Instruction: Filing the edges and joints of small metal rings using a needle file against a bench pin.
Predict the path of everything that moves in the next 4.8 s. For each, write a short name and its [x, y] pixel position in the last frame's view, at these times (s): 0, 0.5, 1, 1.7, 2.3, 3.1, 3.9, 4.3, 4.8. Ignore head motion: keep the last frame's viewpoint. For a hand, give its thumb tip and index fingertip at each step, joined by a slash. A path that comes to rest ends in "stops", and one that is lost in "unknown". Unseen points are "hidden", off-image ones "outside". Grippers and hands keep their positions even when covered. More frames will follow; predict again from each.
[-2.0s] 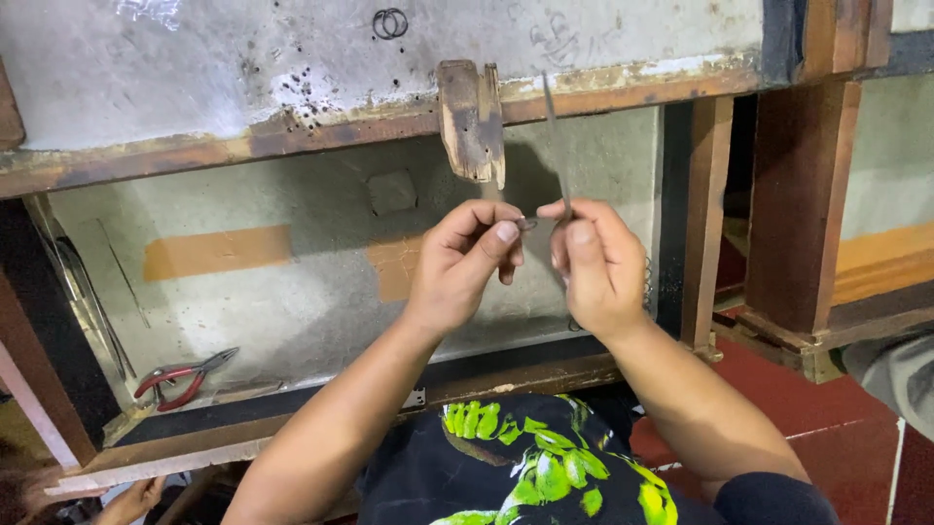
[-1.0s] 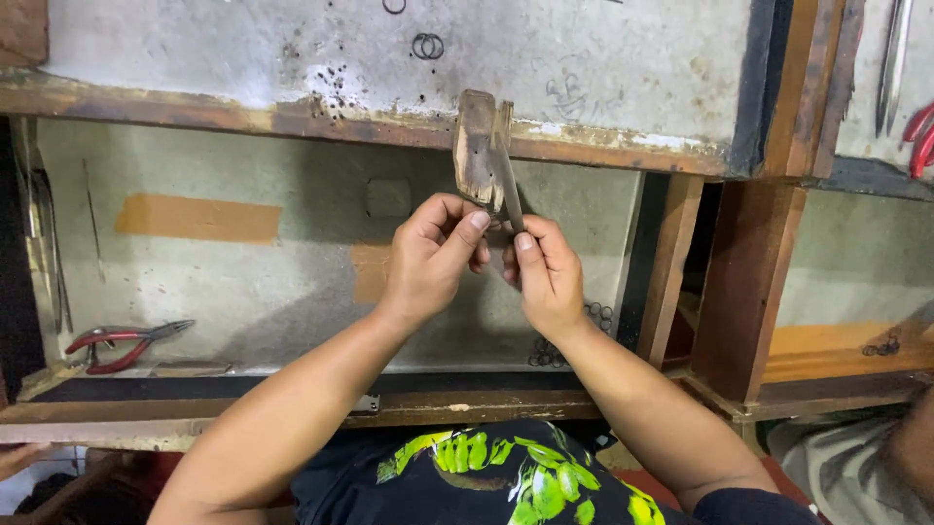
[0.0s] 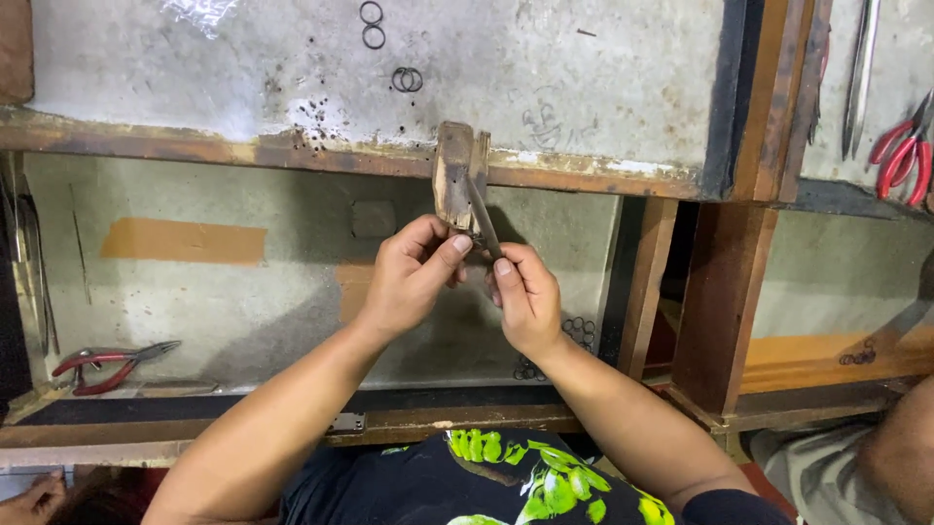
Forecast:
steel needle file: [483, 219] [478, 214] [476, 214] [477, 212] [479, 206] [465, 213] [484, 230] [495, 203] [471, 219]
left hand: [464, 239]/[462, 254] [463, 239]/[461, 253] [464, 238]/[462, 253] [466, 235]/[464, 248] [464, 236]/[471, 231] [463, 239]/[471, 233] [464, 240]/[468, 237] [465, 244]/[463, 246] [464, 238]/[462, 236]
right hand: [503, 260]/[483, 255] [502, 257]/[481, 254] [501, 257]/[480, 253] [501, 251]/[480, 250] [506, 245]/[484, 247] [501, 245]/[482, 248] [519, 263]/[505, 265] [526, 241]/[505, 244] [506, 248]/[491, 246]

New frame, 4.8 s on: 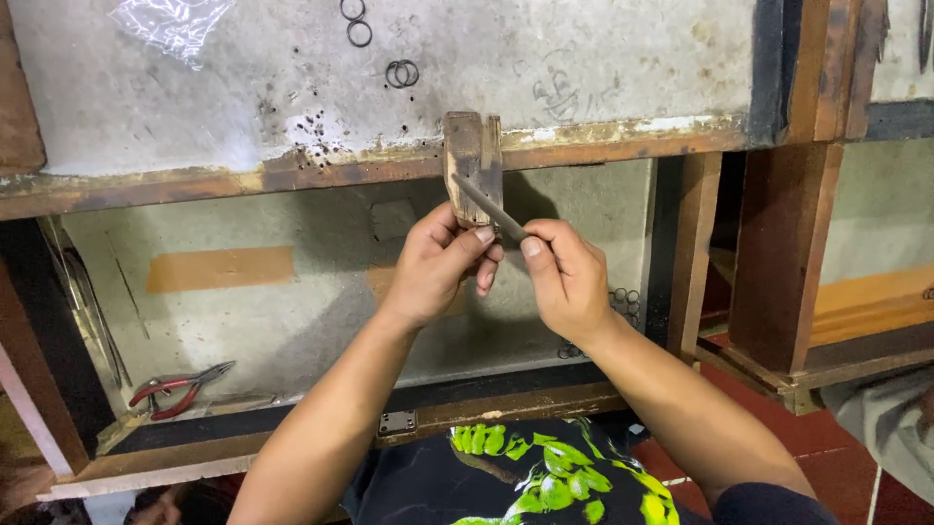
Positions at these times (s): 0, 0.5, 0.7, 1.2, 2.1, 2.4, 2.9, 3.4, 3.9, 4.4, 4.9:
steel needle file: [493, 211] [501, 227] [531, 228] [493, 220] [533, 237] [475, 208] [529, 224] [518, 234] [480, 206] [508, 218] [533, 238]
right hand: [535, 238]/[519, 237] [540, 249]/[527, 253] [568, 258]/[554, 261] [534, 245]/[526, 244] [568, 261]/[559, 264] [522, 229]/[509, 237] [564, 249]/[553, 252] [557, 259]/[547, 262] [528, 230]/[516, 235] [545, 246]/[532, 247] [564, 266]/[555, 269]

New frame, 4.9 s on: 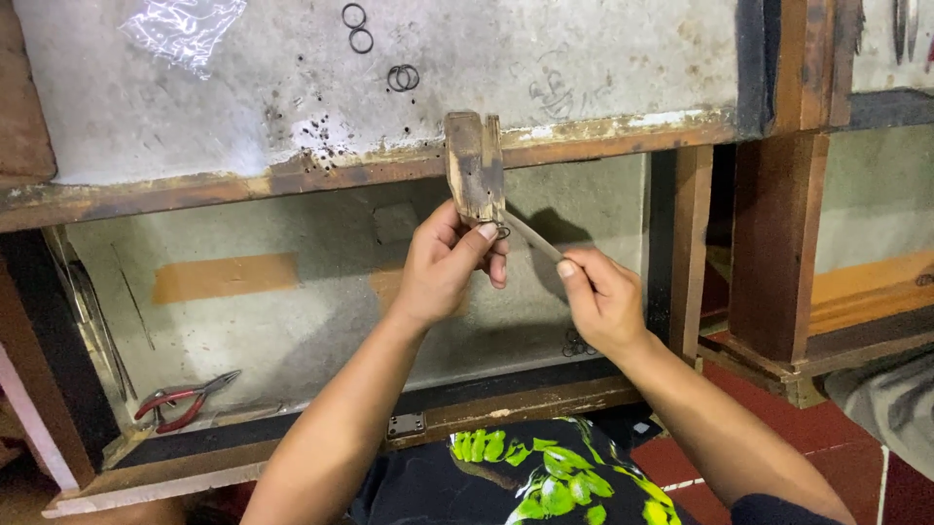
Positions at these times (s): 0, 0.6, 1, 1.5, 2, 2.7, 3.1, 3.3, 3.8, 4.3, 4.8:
steel needle file: [533, 236] [530, 240] [490, 212] [483, 207] [578, 231] [557, 284] [554, 264] [558, 243] [543, 253] [539, 261] [529, 242]
small dark linked metal rings: [501, 230] [499, 230] [497, 231] [498, 231] [502, 233] [529, 288] [524, 283] [509, 262] [500, 236] [501, 227] [498, 225]
left hand: [491, 228]/[493, 228] [490, 225]/[491, 228] [490, 227]/[490, 227] [493, 227]/[492, 227] [492, 229]/[494, 234] [521, 285]/[534, 278] [512, 282]/[527, 284] [508, 263]/[521, 267] [498, 239]/[508, 252] [497, 234]/[509, 256] [497, 232]/[504, 255]
right hand: [564, 263]/[556, 266] [561, 261]/[553, 264] [534, 233]/[521, 238] [528, 229]/[517, 235] [597, 257]/[585, 259] [534, 300]/[536, 293] [539, 287]/[538, 282] [562, 291]/[550, 271] [566, 295]/[559, 264] [575, 310]/[567, 288] [562, 283]/[549, 260]

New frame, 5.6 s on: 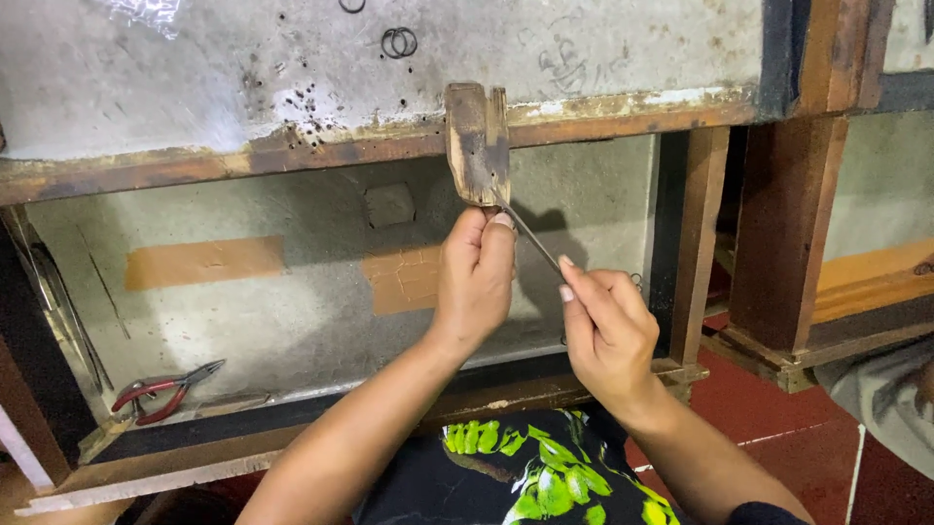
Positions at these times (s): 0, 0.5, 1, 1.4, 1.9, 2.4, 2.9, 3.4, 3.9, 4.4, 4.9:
steel needle file: [534, 241] [543, 241] [511, 209] [532, 236] [523, 220] [538, 227] [497, 187] [484, 178] [480, 173] [489, 185] [491, 188]
right hand: [571, 287]/[561, 263] [578, 291]/[571, 265] [555, 262]/[546, 237] [563, 277]/[556, 256] [561, 268]/[552, 245] [583, 281]/[576, 261] [561, 244]/[544, 229] [553, 238]/[533, 222] [546, 237]/[527, 219] [548, 250]/[533, 228] [548, 251]/[534, 230]

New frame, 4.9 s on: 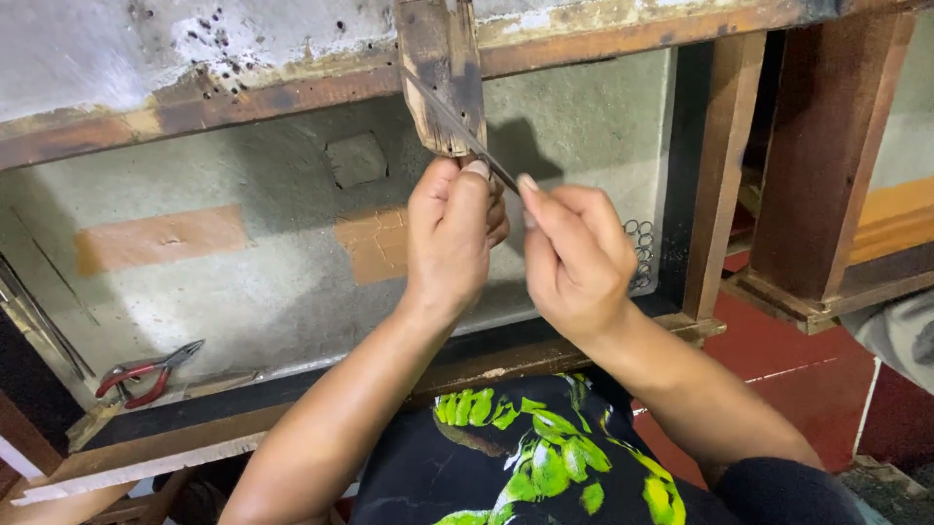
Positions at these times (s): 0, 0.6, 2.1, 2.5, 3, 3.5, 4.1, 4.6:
steel needle file: [466, 134] [462, 131] [466, 133] [536, 162] [539, 201] [527, 199] [517, 188] [515, 176]
right hand: [539, 208]/[520, 184] [539, 200]/[517, 174] [537, 201]/[521, 174] [578, 238]/[572, 194] [584, 268]/[568, 236] [578, 256]/[558, 223] [567, 247]/[549, 215] [570, 242]/[550, 205]

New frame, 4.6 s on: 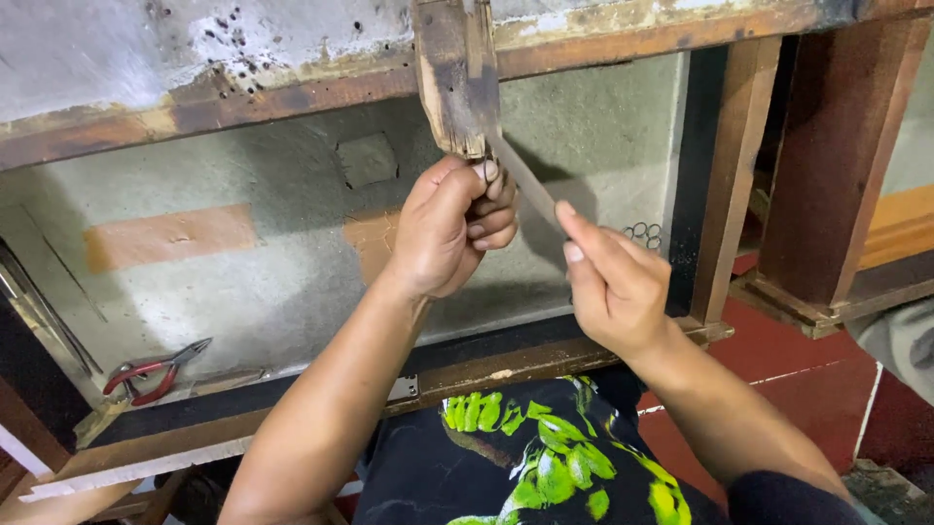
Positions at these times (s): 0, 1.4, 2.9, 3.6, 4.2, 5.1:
steel needle file: [525, 178] [496, 124] [507, 114] [578, 201] [587, 198] [551, 156]
small dark linked metal rings: [487, 169] [487, 169] [488, 170] [536, 272] [537, 274] [497, 203]
left hand: [496, 174]/[490, 198] [495, 171]/[488, 195] [495, 171]/[492, 197] [529, 265]/[535, 249] [523, 275]/[531, 258] [500, 205]/[509, 221]
right hand: [579, 245]/[560, 207] [551, 205]/[534, 165] [552, 198]/[540, 148] [548, 280]/[551, 262] [560, 280]/[558, 271] [547, 248]/[540, 222]

